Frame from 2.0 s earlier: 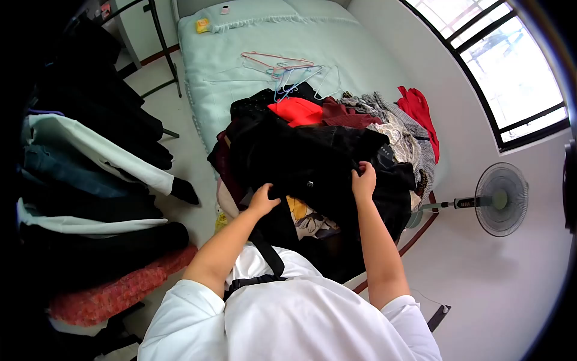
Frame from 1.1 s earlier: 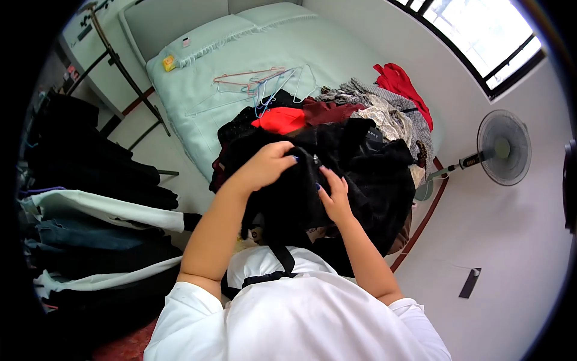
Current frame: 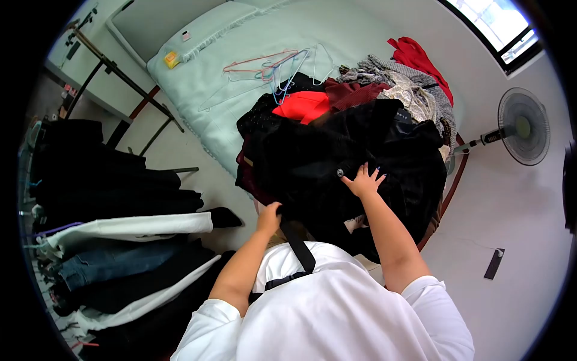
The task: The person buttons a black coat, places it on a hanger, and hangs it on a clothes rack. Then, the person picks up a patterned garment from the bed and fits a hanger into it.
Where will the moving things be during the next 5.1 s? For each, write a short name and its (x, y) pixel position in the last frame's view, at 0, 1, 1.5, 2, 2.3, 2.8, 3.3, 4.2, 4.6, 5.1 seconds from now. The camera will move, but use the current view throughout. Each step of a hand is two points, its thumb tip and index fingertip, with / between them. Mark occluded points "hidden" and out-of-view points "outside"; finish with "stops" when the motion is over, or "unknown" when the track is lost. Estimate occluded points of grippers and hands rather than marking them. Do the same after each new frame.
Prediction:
black fur coat: (352, 161) (350, 157) (339, 152) (350, 156) (354, 158) (356, 157) (355, 155) (364, 160) (380, 158) (388, 168)
left hand: (281, 219)/(279, 204) (275, 150)/(269, 154) (262, 145)/(263, 143) (261, 174)/(262, 173) (257, 177)/(260, 175) (258, 167)/(252, 159) (260, 168)/(261, 166) (260, 174)/(253, 168) (349, 157)/(353, 151) (346, 156)/(347, 151)
right hand: (343, 178)/(364, 164) (357, 178)/(367, 164) (328, 176)/(329, 169) (340, 174)/(346, 163) (348, 184)/(356, 170) (345, 183)/(348, 174) (363, 167)/(368, 164) (362, 164)/(371, 155) (359, 171)/(363, 165) (365, 170)/(368, 166)

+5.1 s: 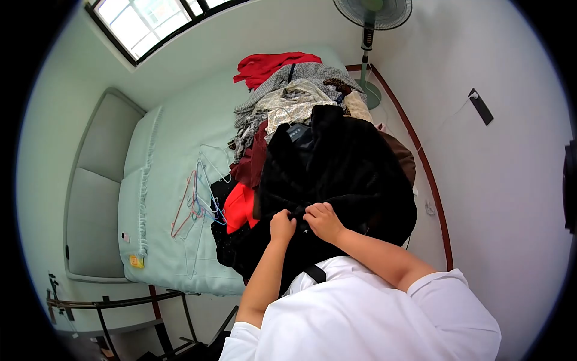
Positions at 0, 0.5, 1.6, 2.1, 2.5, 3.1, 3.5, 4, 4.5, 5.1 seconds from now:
black fur coat: (325, 191) (324, 193) (323, 190) (317, 191) (314, 191) (312, 193) (309, 193) (311, 194) (313, 196) (323, 199)
left hand: (292, 219)/(289, 215) (295, 225)/(296, 220) (288, 219)/(286, 214) (289, 224)/(285, 217) (291, 226)/(288, 219) (295, 230)/(291, 223) (292, 235)/(292, 224) (288, 231)/(290, 224) (297, 259)/(296, 251) (312, 261)/(303, 257)
right hand: (310, 219)/(307, 216) (305, 231)/(303, 220) (310, 229)/(304, 215) (305, 231)/(300, 226) (307, 228)/(304, 223) (304, 229)/(300, 223) (299, 229)/(292, 218) (297, 230)/(294, 224) (309, 220)/(305, 202) (342, 252)/(342, 249)

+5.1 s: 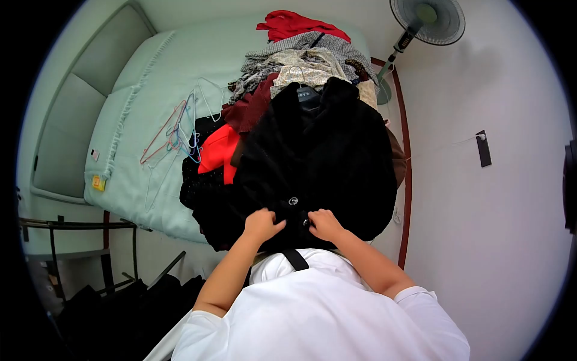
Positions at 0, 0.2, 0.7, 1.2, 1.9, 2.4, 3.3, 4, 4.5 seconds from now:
left hand: (281, 225)/(272, 219) (296, 212)/(294, 201) (289, 198)/(288, 197) (287, 193)/(287, 195) (280, 194)/(278, 195) (280, 196)/(277, 195) (287, 200)/(283, 199) (282, 197)/(283, 193) (283, 197)/(285, 192)
right hand: (312, 226)/(313, 223) (311, 227)/(313, 221) (297, 205)/(301, 192) (295, 198)/(298, 191) (289, 193)/(287, 187) (288, 195)/(291, 190) (289, 203)/(286, 185) (293, 202)/(290, 190) (296, 200)/(290, 193)

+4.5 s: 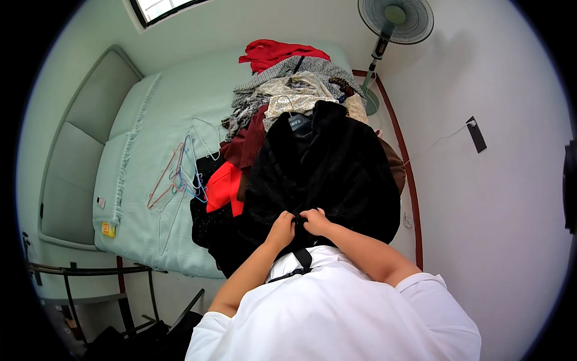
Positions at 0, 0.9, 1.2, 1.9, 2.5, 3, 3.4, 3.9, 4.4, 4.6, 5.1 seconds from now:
black fur coat: (317, 182) (319, 182) (318, 182) (318, 183) (315, 184) (302, 193) (292, 197) stops
right hand: (306, 224)/(299, 219) (306, 226)/(298, 219) (307, 224)/(300, 220) (304, 224)/(301, 217) (303, 227)/(302, 224) (300, 212)/(308, 211) (301, 212)/(300, 214) (303, 208)/(301, 209) (302, 208)/(305, 209) (296, 221)/(297, 214) (298, 222)/(297, 217)

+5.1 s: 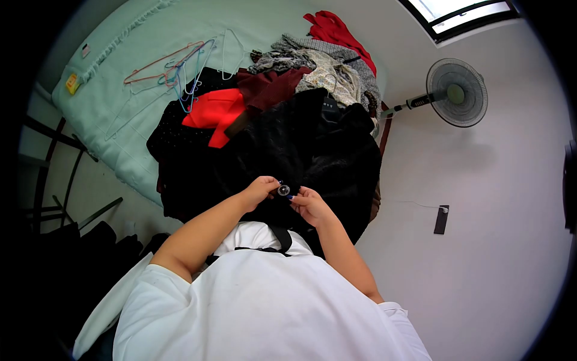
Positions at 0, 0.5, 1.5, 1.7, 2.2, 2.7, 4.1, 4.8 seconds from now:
black fur coat: (298, 168) (298, 166) (320, 170) (322, 174) (323, 174) (327, 175) (323, 173) (321, 172)
left hand: (280, 184)/(281, 188) (285, 207)/(283, 187) (274, 183)/(273, 178) (274, 188)/(277, 181) (279, 191)/(277, 184) (286, 191)/(283, 184) (275, 191)/(275, 181) (271, 188)/(277, 181)
right hand: (291, 197)/(292, 191) (290, 194)/(306, 174) (285, 190)/(287, 180) (281, 193)/(289, 178) (282, 195)/(286, 179) (283, 194)/(289, 180) (279, 196)/(284, 185) (277, 196)/(286, 189)

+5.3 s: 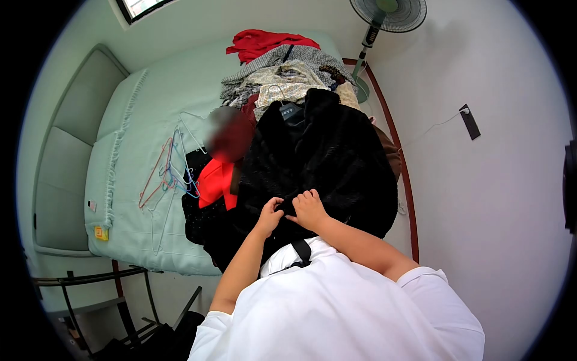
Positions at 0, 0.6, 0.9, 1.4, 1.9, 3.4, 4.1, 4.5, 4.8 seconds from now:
left hand: (283, 213)/(286, 203) (287, 210)/(284, 206) (285, 207)/(283, 207) (289, 209)/(286, 208) (288, 211)/(285, 203) (285, 198)/(285, 198) (284, 207)/(284, 206) (283, 203)/(284, 201) (284, 202)/(285, 199)

